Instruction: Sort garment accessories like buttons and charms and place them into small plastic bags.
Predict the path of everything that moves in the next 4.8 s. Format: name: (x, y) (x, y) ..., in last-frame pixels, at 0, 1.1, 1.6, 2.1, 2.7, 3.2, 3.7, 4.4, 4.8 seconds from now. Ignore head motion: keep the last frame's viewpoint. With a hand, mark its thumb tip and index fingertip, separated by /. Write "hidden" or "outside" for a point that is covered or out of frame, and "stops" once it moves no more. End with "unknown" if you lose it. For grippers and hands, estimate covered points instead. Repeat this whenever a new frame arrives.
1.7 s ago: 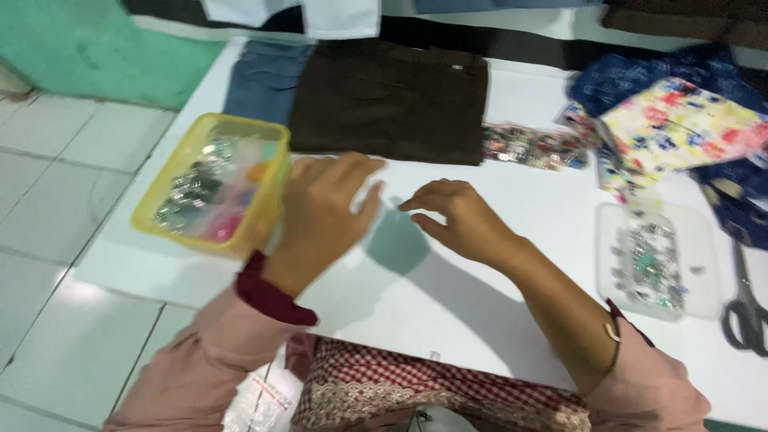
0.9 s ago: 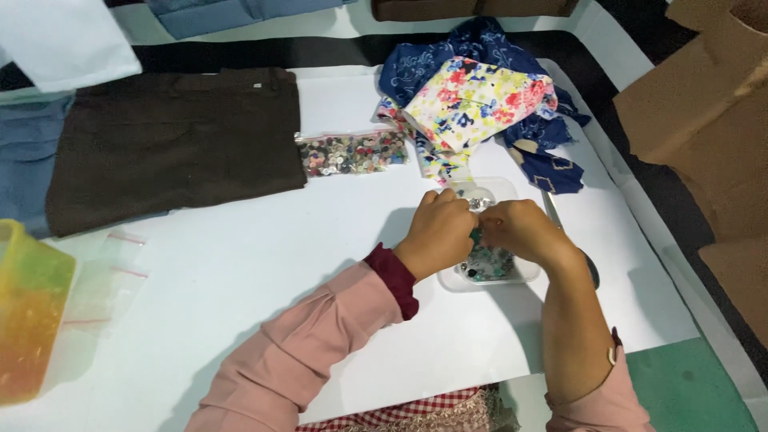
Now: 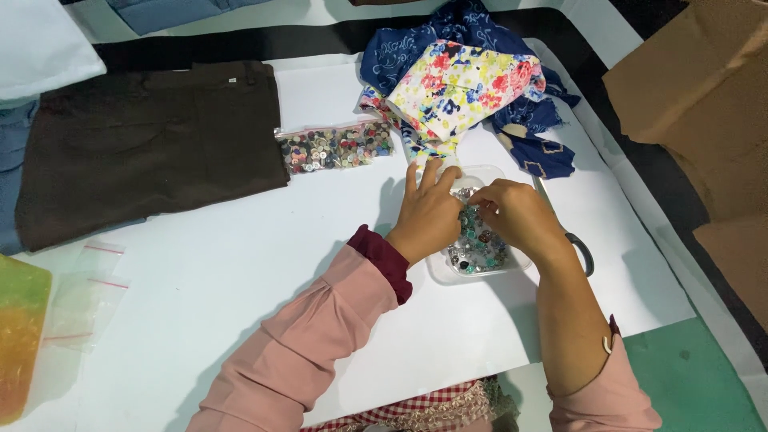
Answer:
shiny silver button: hidden hidden hidden hidden hidden (453, 182) (346, 200) (327, 198) (319, 201)
round metal button: hidden hidden hidden hidden hidden (478, 179) (378, 192) (334, 194) (324, 201)
left hand: (452, 217)/(456, 210) (461, 219)/(459, 214) (456, 210)/(457, 206) (455, 210)/(456, 207) (453, 211)/(457, 207) (452, 189)/(457, 175) (338, 201)/(345, 191) (318, 204)/(311, 175) (315, 205)/(311, 175)
right hand: (486, 213)/(473, 201) (480, 214)/(472, 208) (474, 218)/(471, 211) (473, 221)/(470, 212) (474, 220)/(469, 212) (484, 178)/(481, 169) (384, 199)/(381, 184) (343, 199)/(337, 189) (340, 202)/(329, 197)

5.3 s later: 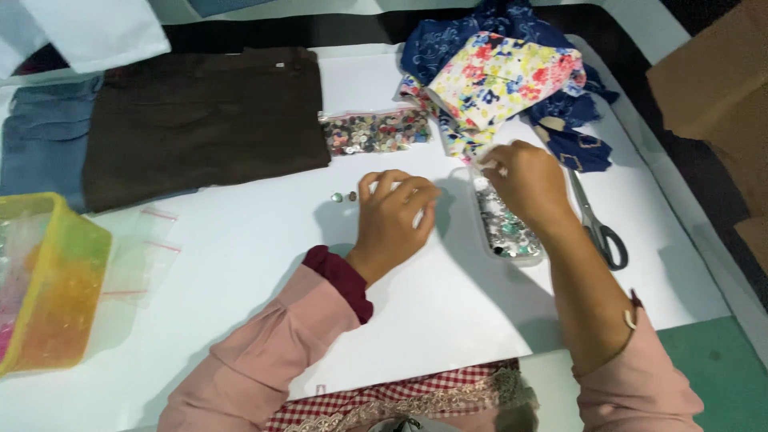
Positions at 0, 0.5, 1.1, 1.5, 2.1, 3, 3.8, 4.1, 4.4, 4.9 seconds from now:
round metal button: hidden hidden hidden (502, 174) (356, 204) (335, 199) stops
round metal button: hidden hidden hidden (520, 180) (465, 149) (345, 197) stops
left hand: (428, 200)/(437, 196) (496, 178)/(501, 186) (497, 180)/(500, 189) (497, 181)/(503, 166) (354, 213)/(353, 201) (329, 209)/(332, 203) (362, 213)/(372, 196) (429, 225)/(437, 210) (474, 200)/(481, 196) (505, 216)/(503, 219)
right hand: (488, 172)/(486, 164) (525, 215)/(521, 207) (523, 212)/(521, 204) (519, 190)/(527, 182) (466, 156)/(466, 143) (359, 198)/(351, 194) (407, 190)/(396, 174) (522, 191)/(521, 183) (524, 213)/(521, 207) (525, 222)/(524, 215)

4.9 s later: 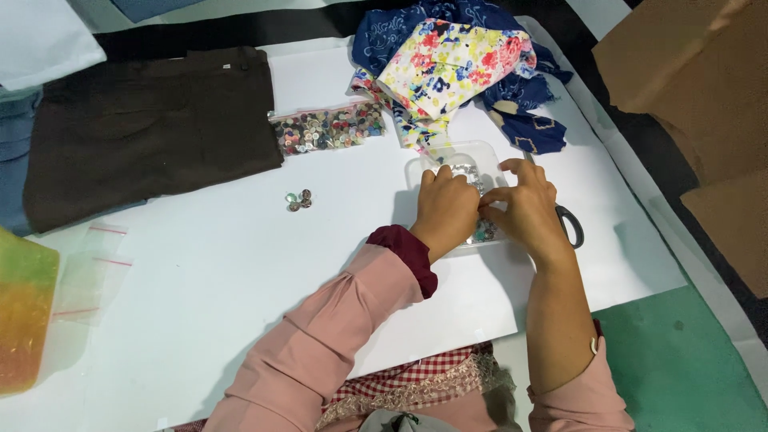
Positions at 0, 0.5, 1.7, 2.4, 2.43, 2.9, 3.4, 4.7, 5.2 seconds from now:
round metal button: hidden (487, 183) (312, 208) (309, 213) (309, 214) stops
round metal button: hidden hidden hidden hidden hidden hidden hidden (475, 183) (491, 172)
left hand: (467, 208)/(465, 212) (473, 194)/(472, 195) (303, 229)/(300, 220) (304, 222)/(300, 214) (305, 221)/(302, 215) (387, 202)/(391, 194) (444, 175)/(448, 178) (443, 177)/(449, 173) (460, 168)/(452, 167)
right hand: (487, 213)/(485, 206) (492, 182)/(495, 181) (321, 207)/(320, 200) (321, 212)/(311, 201) (320, 210)/(310, 199) (415, 183)/(406, 163) (453, 237)/(448, 230) (478, 184)/(485, 182) (493, 174)/(495, 169)

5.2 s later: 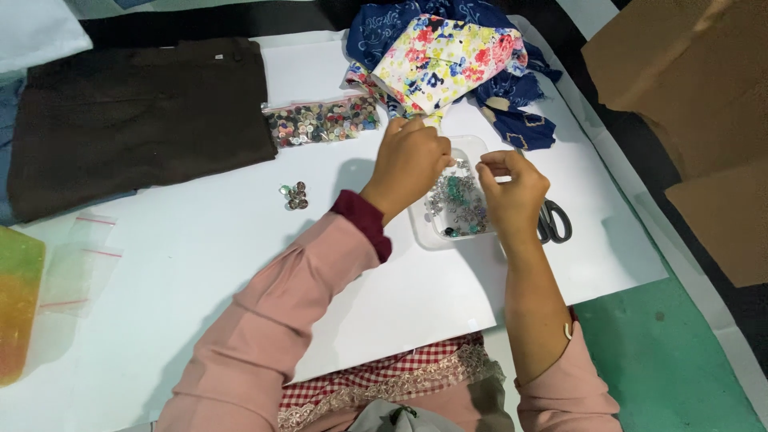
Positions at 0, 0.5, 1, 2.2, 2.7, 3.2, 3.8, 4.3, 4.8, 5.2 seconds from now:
round metal button: (452, 161) (302, 201) (298, 212) (295, 223) stops
round metal button: (480, 164) (452, 154) (314, 196) (310, 219) stops
round metal button: hidden hidden hidden hidden hidden hidden (469, 195) (456, 192) (372, 188) (298, 205)
round metal button: hidden hidden hidden hidden hidden hidden hidden (482, 206) (410, 184) (334, 196)
left hand: (450, 160)/(443, 159) (303, 206)/(298, 201) (294, 219)/(297, 208) (398, 224)/(405, 212) (441, 222)/(446, 227) (441, 210)/(446, 223) (463, 201)/(470, 193) (440, 188)/(455, 179) (374, 198)/(373, 176) (298, 217)/(294, 196)
right hand: (483, 167)/(485, 161) (457, 154)/(451, 152) (323, 199)/(316, 191) (452, 180)/(446, 167) (473, 201)/(465, 194) (488, 228)/(479, 223) (498, 232)/(499, 231) (479, 206)/(483, 204) (419, 172)/(408, 171) (339, 189)/(332, 192)

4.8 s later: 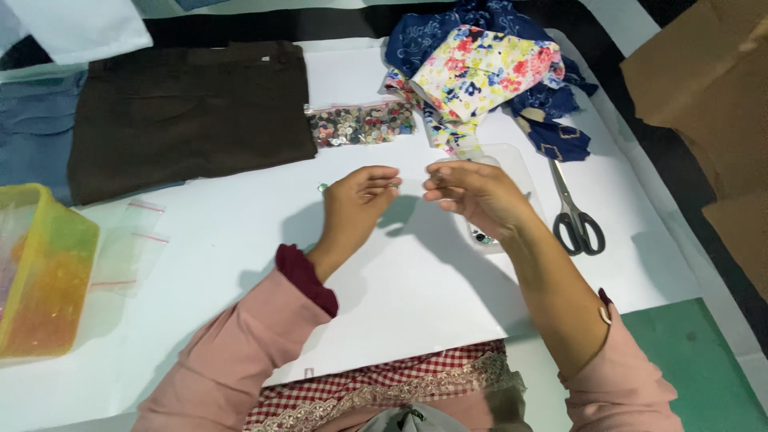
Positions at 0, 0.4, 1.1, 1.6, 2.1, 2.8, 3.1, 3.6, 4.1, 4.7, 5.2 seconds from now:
round metal button: (395, 184) (323, 196) (332, 208) (329, 213) (327, 218) stops
round metal button: (432, 180) (357, 189) (343, 209) (342, 217) stops
round metal button: hidden hidden hidden hidden hidden hidden hidden hidden (478, 171) (466, 178) (464, 180)
left hand: (395, 193)/(396, 172) (321, 207)/(319, 187) (328, 218)/(329, 197) (334, 215)/(346, 203) (459, 221)/(471, 214) (467, 208)/(476, 204) (463, 199)/(472, 192) (462, 198)/(472, 190) (487, 184)/(491, 166) (469, 186)/(471, 169) (467, 189)/(471, 174)
right hand: (441, 170)/(430, 169) (362, 183)/(354, 186) (349, 211)/(345, 204) (388, 196)/(382, 182) (480, 238)/(475, 228) (501, 211)/(492, 203) (502, 206)/(492, 203) (497, 201)/(495, 197) (492, 176)/(488, 176) (475, 205)/(473, 192) (503, 222)/(492, 218)

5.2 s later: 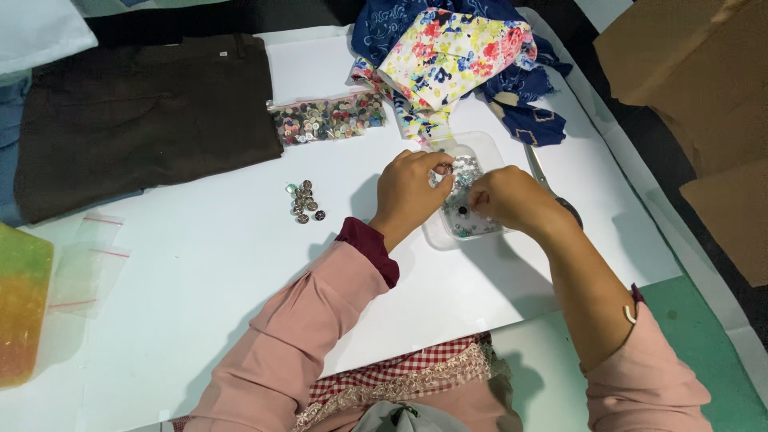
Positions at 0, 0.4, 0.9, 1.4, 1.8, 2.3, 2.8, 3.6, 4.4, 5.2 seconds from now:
round metal button: (443, 169) (445, 178) (444, 185) (446, 182) (381, 196) (322, 216) (321, 211) (332, 210) stops
small clear zip bag: (76, 283) (76, 283) (76, 283) (76, 283) (76, 283) (76, 283) (76, 283) (76, 283) (70, 313) (221, 158)
left hand: (445, 179)/(448, 164) (445, 187)/(450, 171) (444, 193)/(448, 178) (445, 190)/(449, 174) (380, 204)/(383, 191) (322, 225)/(321, 210) (313, 221)/(315, 209) (106, 324)/(58, 280) (116, 318)/(59, 279) (246, 159)/(244, 153)
right hand: (485, 210)/(473, 207) (498, 211)/(488, 209) (496, 180)/(491, 182) (482, 162)/(484, 158) (467, 157)/(468, 155) (333, 214)/(330, 207) (334, 214)/(335, 212) (172, 287)/(151, 279) (119, 285)/(93, 282) (245, 146)/(217, 101)

